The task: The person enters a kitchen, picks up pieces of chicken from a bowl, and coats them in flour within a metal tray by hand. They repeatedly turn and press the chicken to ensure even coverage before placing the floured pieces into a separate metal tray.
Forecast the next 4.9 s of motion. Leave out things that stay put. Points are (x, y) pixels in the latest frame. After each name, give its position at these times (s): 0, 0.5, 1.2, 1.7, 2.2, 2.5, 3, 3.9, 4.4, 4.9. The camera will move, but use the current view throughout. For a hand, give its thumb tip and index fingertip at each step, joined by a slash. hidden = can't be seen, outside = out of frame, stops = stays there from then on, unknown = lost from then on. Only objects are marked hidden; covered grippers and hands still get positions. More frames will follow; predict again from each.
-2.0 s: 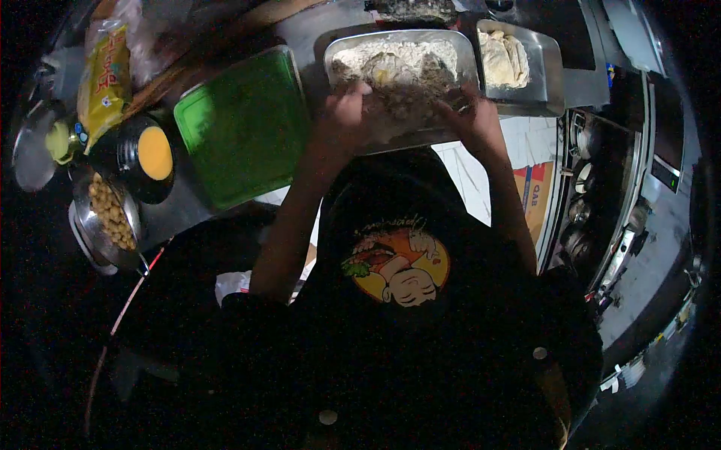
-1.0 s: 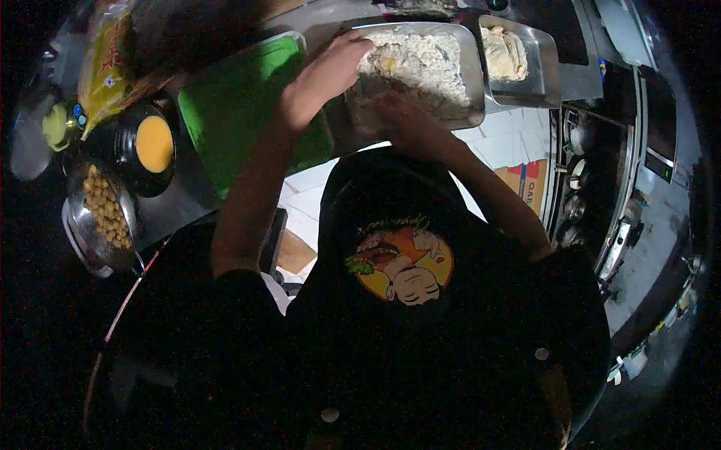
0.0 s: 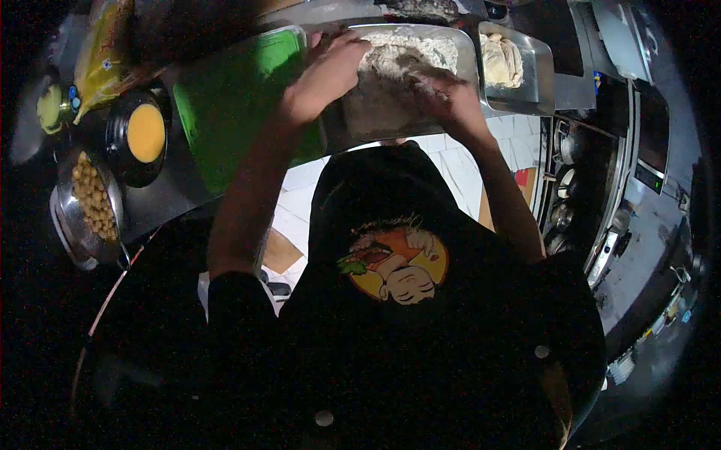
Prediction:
flour-coated chicken piece: (383, 62) (391, 69) (394, 69) (397, 69) (390, 68) (388, 65) (381, 65) (384, 59) (384, 64) (398, 65)
left hand: (352, 61)/(371, 43) (387, 107)/(391, 83) (376, 89)/(386, 63) (380, 61)/(379, 45) (370, 60)/(381, 39) (373, 52)/(388, 38) (364, 55)/(381, 43) (369, 56)/(385, 42) (371, 57)/(385, 46) (368, 62)/(387, 39)
right hand: (423, 91)/(418, 78) (420, 122)/(411, 94) (420, 120)/(413, 98) (429, 106)/(429, 89) (406, 73)/(416, 50) (365, 113)/(356, 91) (394, 69)/(389, 53) (388, 60)/(399, 38) (399, 100)/(394, 80) (389, 117)/(396, 106)

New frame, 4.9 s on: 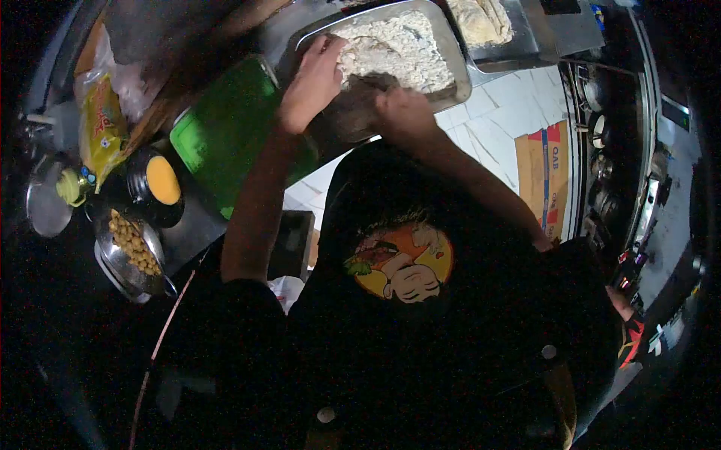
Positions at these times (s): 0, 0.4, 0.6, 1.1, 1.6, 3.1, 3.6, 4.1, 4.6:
flour-coated chicken piece: (366, 56) (362, 61) (367, 59) (374, 64) (373, 60) (378, 64) (377, 55) (381, 59) (364, 52)
left hand: (336, 63)/(345, 34) (339, 62)/(341, 33) (342, 61)/(341, 33) (350, 64)/(342, 36) (358, 61)/(349, 30) (351, 71)/(354, 50) (356, 63)/(352, 35) (373, 68)/(373, 43) (359, 58)/(353, 38)
right hand: (376, 110)/(379, 97) (392, 67)/(385, 55) (396, 57)/(397, 46) (413, 78)/(412, 57) (388, 70)/(396, 44) (398, 76)/(401, 55) (405, 74)/(409, 49) (413, 71)/(417, 44) (407, 77)/(411, 53)

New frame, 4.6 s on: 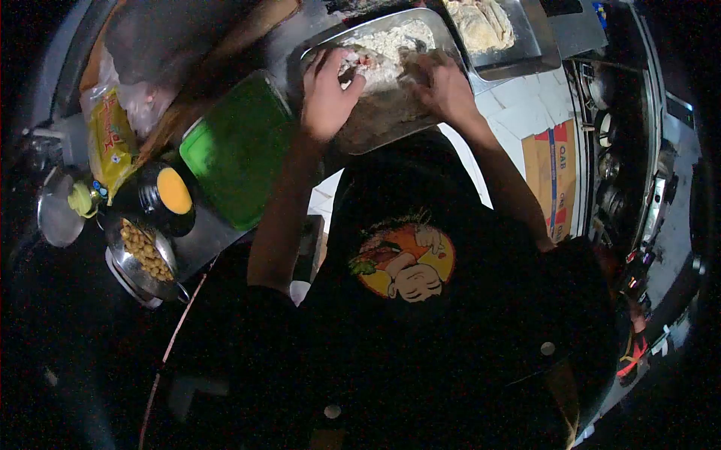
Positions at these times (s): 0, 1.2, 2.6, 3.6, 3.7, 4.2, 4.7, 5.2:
left hand: (361, 72)/(354, 52) (367, 74)/(352, 50) (338, 75)/(342, 42) (333, 75)/(335, 50) (336, 76)/(341, 52) (339, 77)/(351, 52) (338, 72)/(348, 50) (361, 81)/(363, 42)
right hand: (410, 86)/(413, 62) (393, 79)/(385, 61) (364, 121)/(352, 104) (394, 87)/(385, 68) (388, 86)/(376, 71) (360, 120)/(346, 98) (378, 77)/(363, 66) (393, 88)/(383, 52)

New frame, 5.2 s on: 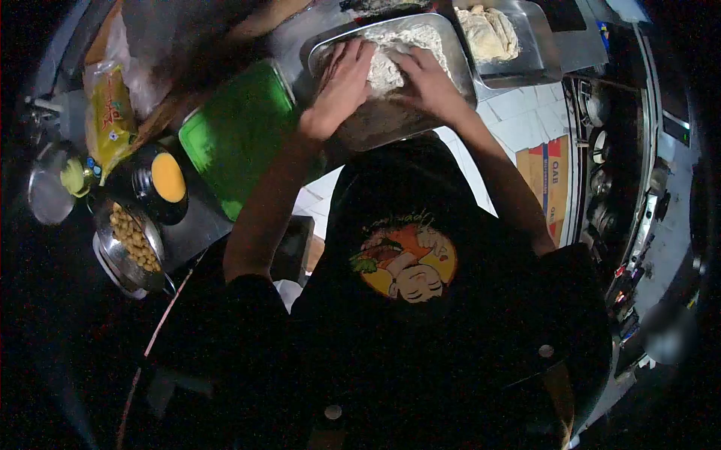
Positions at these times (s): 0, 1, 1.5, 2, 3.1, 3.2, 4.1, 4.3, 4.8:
flour-coated chicken piece: (383, 71) (384, 67) (393, 70) (395, 58) (379, 62) (378, 64) (388, 57) (387, 52) (381, 51)
left hand: (368, 79)/(375, 41) (360, 83)/(361, 50) (386, 92)/(391, 50) (379, 68)/(382, 44) (365, 54)/(372, 40) (365, 52)/(373, 38) (379, 59)/(376, 35) (373, 59)/(371, 35) (373, 61)/(371, 38)
right hand: (399, 89)/(394, 52) (391, 111)/(399, 88) (428, 73)/(425, 47) (417, 77)/(421, 56) (401, 61)/(394, 43) (403, 60)/(401, 39) (419, 85)/(423, 72) (372, 115)/(360, 86) (408, 97)/(397, 86)

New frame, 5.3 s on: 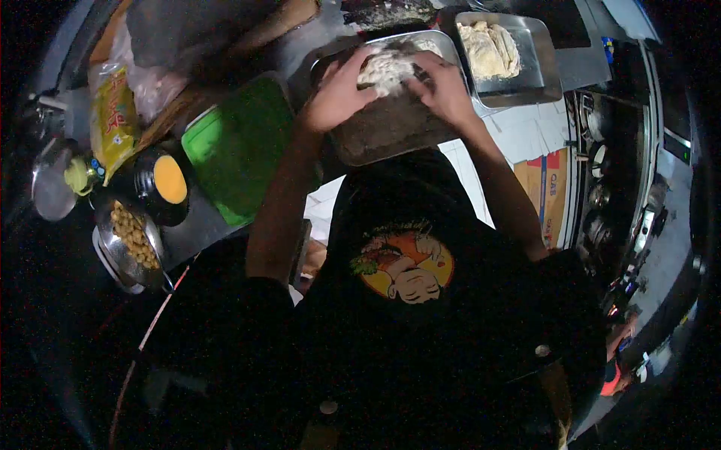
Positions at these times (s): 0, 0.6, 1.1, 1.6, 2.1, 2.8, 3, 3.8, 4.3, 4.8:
flour-coated chicken piece: (386, 70) (382, 67) (390, 83) (378, 82) (384, 87) (343, 75) (349, 74) (383, 83) (391, 98) (386, 86)
left hand: (377, 85)/(373, 48) (374, 78)/(364, 53) (382, 77)/(384, 62) (366, 101)/(362, 60) (382, 106)/(380, 69) (333, 90)/(320, 58) (330, 90)/(323, 61) (359, 113)/(356, 97) (366, 105)/(372, 86) (380, 101)/(378, 60)
right hand: (406, 76)/(410, 52) (383, 124)/(377, 99) (418, 87)/(409, 68) (407, 116)/(402, 103) (394, 109)/(389, 67) (377, 85)/(368, 68) (383, 83)/(376, 68) (401, 127)/(414, 98) (417, 103)/(415, 83) (399, 99)/(405, 65)

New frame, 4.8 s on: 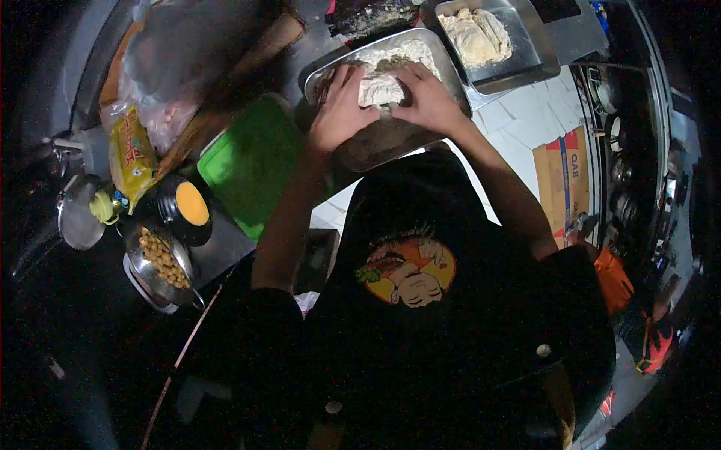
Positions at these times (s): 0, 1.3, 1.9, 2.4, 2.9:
flour-coated chicken piece: (381, 90) (527, 33) (485, 40) (463, 38) (463, 38)
left hand: (376, 105)/(366, 66) (536, 25)/(543, 18) (490, 38)/(496, 23) (361, 42)/(356, 31) outside
right hand: (394, 101)/(394, 66) (443, 128)/(438, 124) (483, 88)/(477, 65) (401, 117)/(396, 92) (402, 119)/(401, 103)

